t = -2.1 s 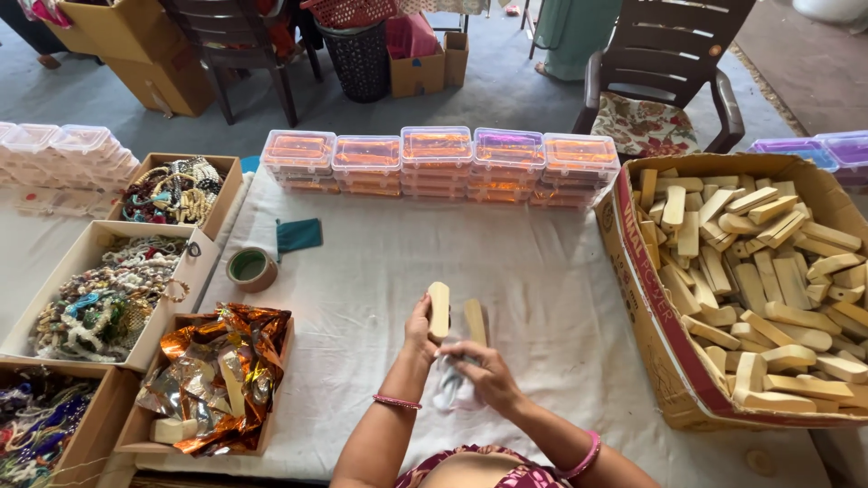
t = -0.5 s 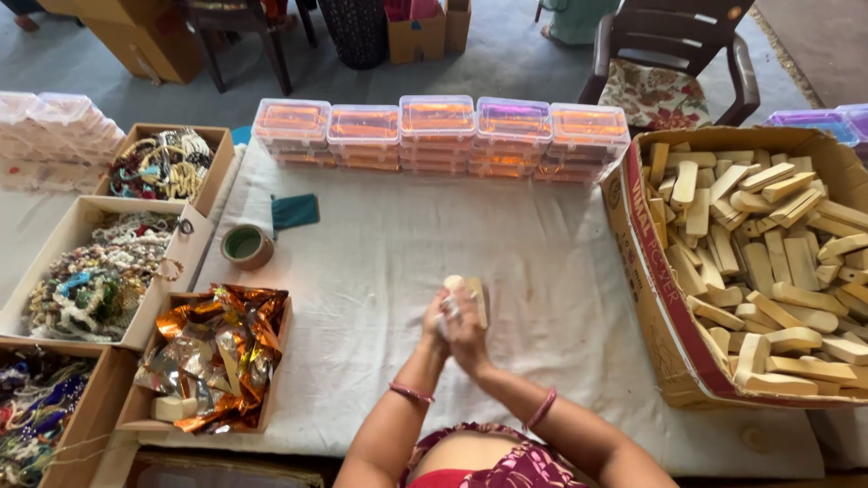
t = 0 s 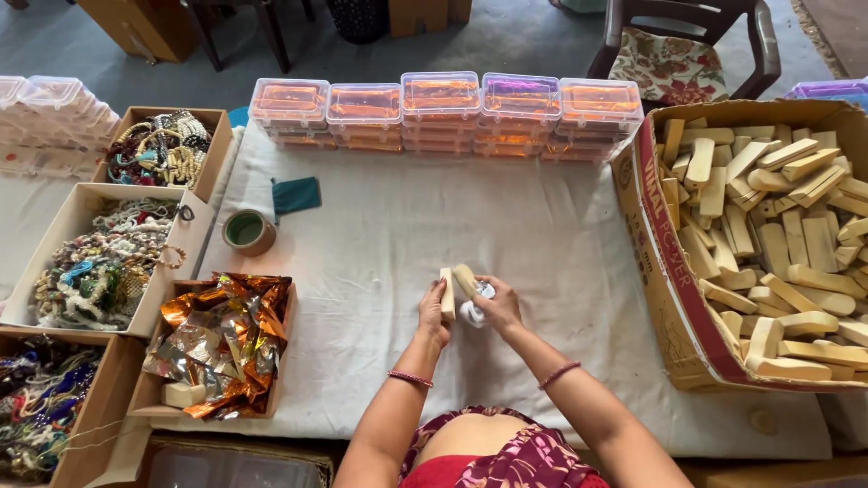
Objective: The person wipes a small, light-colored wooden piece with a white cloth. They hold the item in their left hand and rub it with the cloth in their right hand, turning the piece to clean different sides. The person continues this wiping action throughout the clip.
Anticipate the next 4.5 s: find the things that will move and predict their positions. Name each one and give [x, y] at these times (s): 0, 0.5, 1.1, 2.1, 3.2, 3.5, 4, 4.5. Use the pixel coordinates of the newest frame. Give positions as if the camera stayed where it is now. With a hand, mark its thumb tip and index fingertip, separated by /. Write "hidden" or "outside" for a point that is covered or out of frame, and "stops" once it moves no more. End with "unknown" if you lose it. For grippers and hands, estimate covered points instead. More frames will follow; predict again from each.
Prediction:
light wooden block: [446, 294] [443, 281] [450, 304] hidden [469, 305] stops
light wooden block: [467, 282] [457, 272] [486, 309] hidden [473, 314] stops
white cloth: [476, 305] [480, 290] [518, 317] [488, 289] [498, 291] [479, 300] [478, 300] [504, 292]
left hand: [440, 281]/[438, 273] [428, 270]/[454, 262] [447, 286]/[451, 281] [463, 295]/[484, 292] [460, 333]/[449, 287] [465, 330]/[452, 301] stops
right hand: [474, 296]/[475, 278] [468, 305]/[461, 288] [504, 292]/[516, 285] [463, 315]/[469, 284] [481, 311]/[483, 291] [488, 301]/[489, 286] [481, 312]/[474, 293] [501, 298]/[495, 283]

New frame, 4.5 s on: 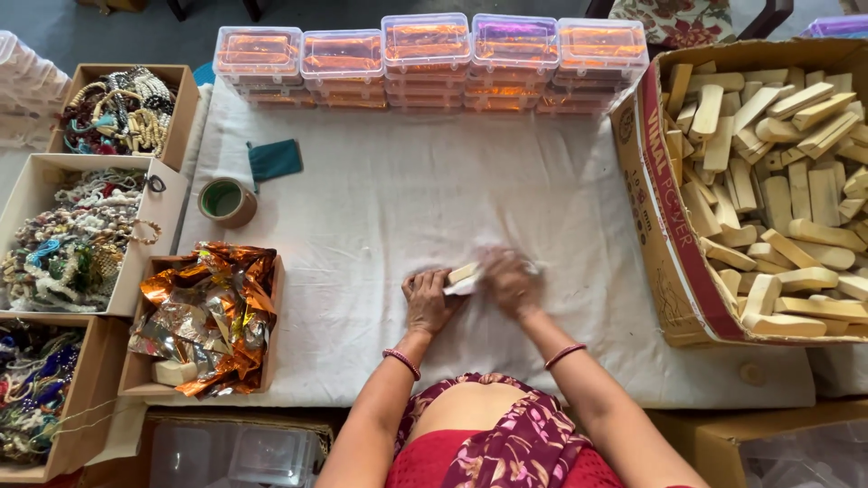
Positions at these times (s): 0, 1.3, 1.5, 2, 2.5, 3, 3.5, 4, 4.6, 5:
light wooden block: [461, 274] [441, 251] [446, 256] [476, 287] [468, 263] [461, 244] [469, 253] [479, 263] [452, 238] [459, 263]
light wooden block: [465, 285] [455, 252] [462, 262] [482, 289] hidden hidden hidden [487, 259] [464, 237] [467, 255]
white cloth: [499, 262] [474, 274] [453, 258] [474, 240] [477, 242] [447, 272] [476, 247] [495, 281] [484, 265] [485, 259]
left hand: [460, 297]/[447, 270] [455, 262]/[447, 243] [437, 240]/[455, 234] [477, 244]/[497, 247] [462, 246]/[482, 240] [442, 240]/[454, 241] [449, 296]/[440, 272] [486, 271]/[476, 250] [445, 228]/[466, 225] [449, 249]/[467, 251]
right hand: [497, 268]/[490, 253] [477, 285]/[473, 256] [460, 288]/[454, 254] [481, 241]/[475, 229] [457, 262]/[460, 240] [459, 289]/[455, 271] [447, 288]/[455, 259] [493, 269]/[486, 255] [472, 298]/[469, 267] [486, 283]/[481, 264]

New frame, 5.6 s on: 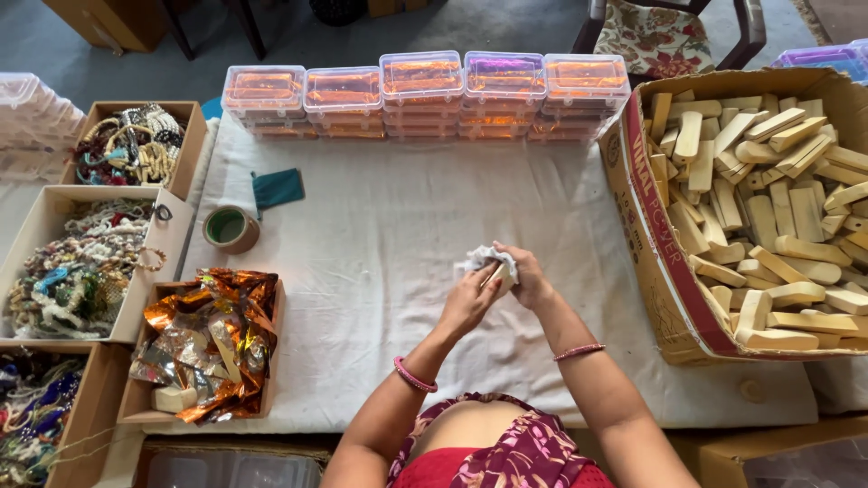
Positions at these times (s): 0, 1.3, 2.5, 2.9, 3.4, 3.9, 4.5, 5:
light wooden block: [499, 279] [468, 279] hidden [463, 290] [491, 274] [487, 284] [483, 298] [495, 270]
light wooden block: [505, 283] hidden hidden [468, 299] [500, 277] [496, 289] [492, 305] [501, 277]
white cloth: [487, 262] [470, 266] [482, 282] [510, 268] [464, 273] [483, 266] [485, 263] [463, 267]
left hand: [494, 279]/[492, 265] [463, 264]/[476, 254] [471, 332]/[440, 267] [469, 314]/[448, 270] [467, 283]/[479, 289] [465, 289]/[481, 292] [476, 291]/[478, 286] [463, 311]/[439, 265]
right hand: [497, 248]/[490, 254] [483, 260]/[476, 236] [451, 327]/[457, 285] [468, 319]/[470, 278] [489, 304]/[479, 280] [469, 300]/[474, 269] [497, 263]/[497, 263] [463, 303]/[463, 268]

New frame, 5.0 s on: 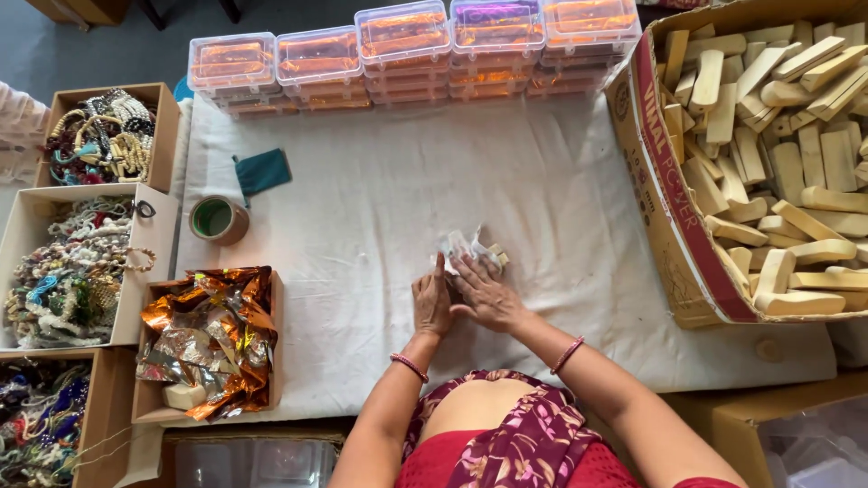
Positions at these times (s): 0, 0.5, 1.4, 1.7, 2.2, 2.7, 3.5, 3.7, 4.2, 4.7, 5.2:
light wooden block: [495, 253] [494, 256] [491, 261] [490, 260] [489, 263] [489, 266] [465, 268] [459, 268] [470, 278] [488, 244] [488, 250]
light wooden block: [502, 260] [500, 262] [498, 265] [500, 264] [498, 268] [497, 274] [475, 274] [469, 274] [476, 281] [498, 246] hidden
white cloth: [461, 252] [481, 253] [457, 270] [461, 266] [475, 265] [454, 258] [475, 257] [465, 258] [499, 247] [449, 267] [476, 236]
left hand: [464, 297]/[435, 254] [470, 295]/[442, 253] [456, 274]/[471, 280] [457, 274]/[472, 278] [464, 280]/[470, 290] [466, 298]/[451, 264] [466, 297]/[440, 256] [464, 280]/[431, 249] [454, 260]/[470, 251] [458, 255]/[478, 245] [485, 259]/[477, 244]
right hand: [464, 290]/[461, 253] [465, 293]/[465, 252] [462, 317]/[455, 276] [465, 315]/[463, 273] [465, 313]/[463, 272] [459, 299]/[464, 277] [462, 287]/[461, 262] [467, 256]/[466, 257] [480, 256]/[477, 227] [445, 298]/[441, 286] [497, 249]/[489, 232]

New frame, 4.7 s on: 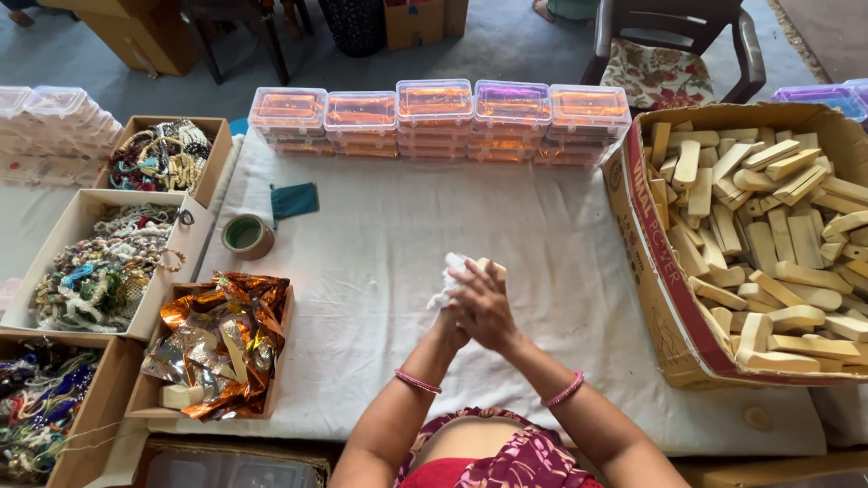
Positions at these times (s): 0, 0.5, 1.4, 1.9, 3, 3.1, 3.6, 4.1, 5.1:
light wooden block: [488, 271] [488, 276] [488, 284] [489, 279] [467, 285] hidden hidden hidden [468, 280]
light wooden block: [498, 274] hidden hidden [492, 287] hidden hidden hidden hidden [472, 288]
white cloth: [454, 278] [480, 251] [473, 249] [515, 273] [476, 307] [474, 286] [456, 294] [464, 285] [453, 288]
left hand: [460, 279]/[479, 272] [486, 276]/[479, 264] [484, 271]/[487, 259] [474, 270]/[471, 257] [465, 301]/[455, 267] [467, 309]/[461, 276] [447, 320]/[431, 281] [448, 320]/[430, 279] [449, 313]/[423, 273]
right hand: [448, 305]/[445, 294] [499, 262]/[492, 250] [502, 244]/[493, 248] [517, 262]/[514, 258] [484, 294]/[479, 286] [489, 280]/[485, 269] [451, 332]/[453, 294] [449, 323]/[452, 286] [442, 328]/[443, 291]

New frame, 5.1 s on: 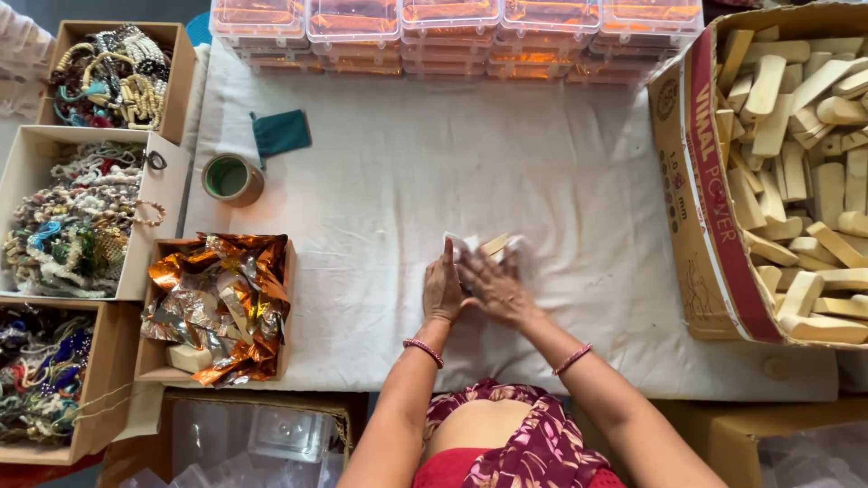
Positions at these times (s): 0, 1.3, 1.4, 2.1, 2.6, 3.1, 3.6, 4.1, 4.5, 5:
light wooden block: [494, 245] hidden hidden [466, 260] [500, 243] [485, 261] [471, 277] [466, 275] [461, 273] [482, 250]
light wooden block: [498, 255] hidden hidden [470, 271] [507, 253] [492, 269] [478, 284] [472, 285] [466, 285] [494, 257]
white cloth: [477, 255] [486, 253] [487, 251] [497, 237] [486, 252] [499, 259] [488, 253] [469, 265] [473, 241] [523, 223]
left hand: [470, 278]/[445, 240] [476, 281]/[456, 241] [473, 278]/[454, 239] [476, 285]/[447, 240] [467, 279]/[453, 241] [478, 289]/[467, 243] [465, 259]/[477, 266] [464, 253]/[480, 258] [456, 254]/[475, 261] [484, 269]/[469, 242]
right hand: [464, 299]/[466, 257] [487, 265]/[483, 249] [481, 268]/[473, 252] [467, 280]/[473, 240] [471, 298]/[471, 257] [503, 288]/[488, 262] [484, 289]/[485, 252] [463, 309]/[459, 262] [463, 286]/[463, 243] [517, 231]/[518, 212]

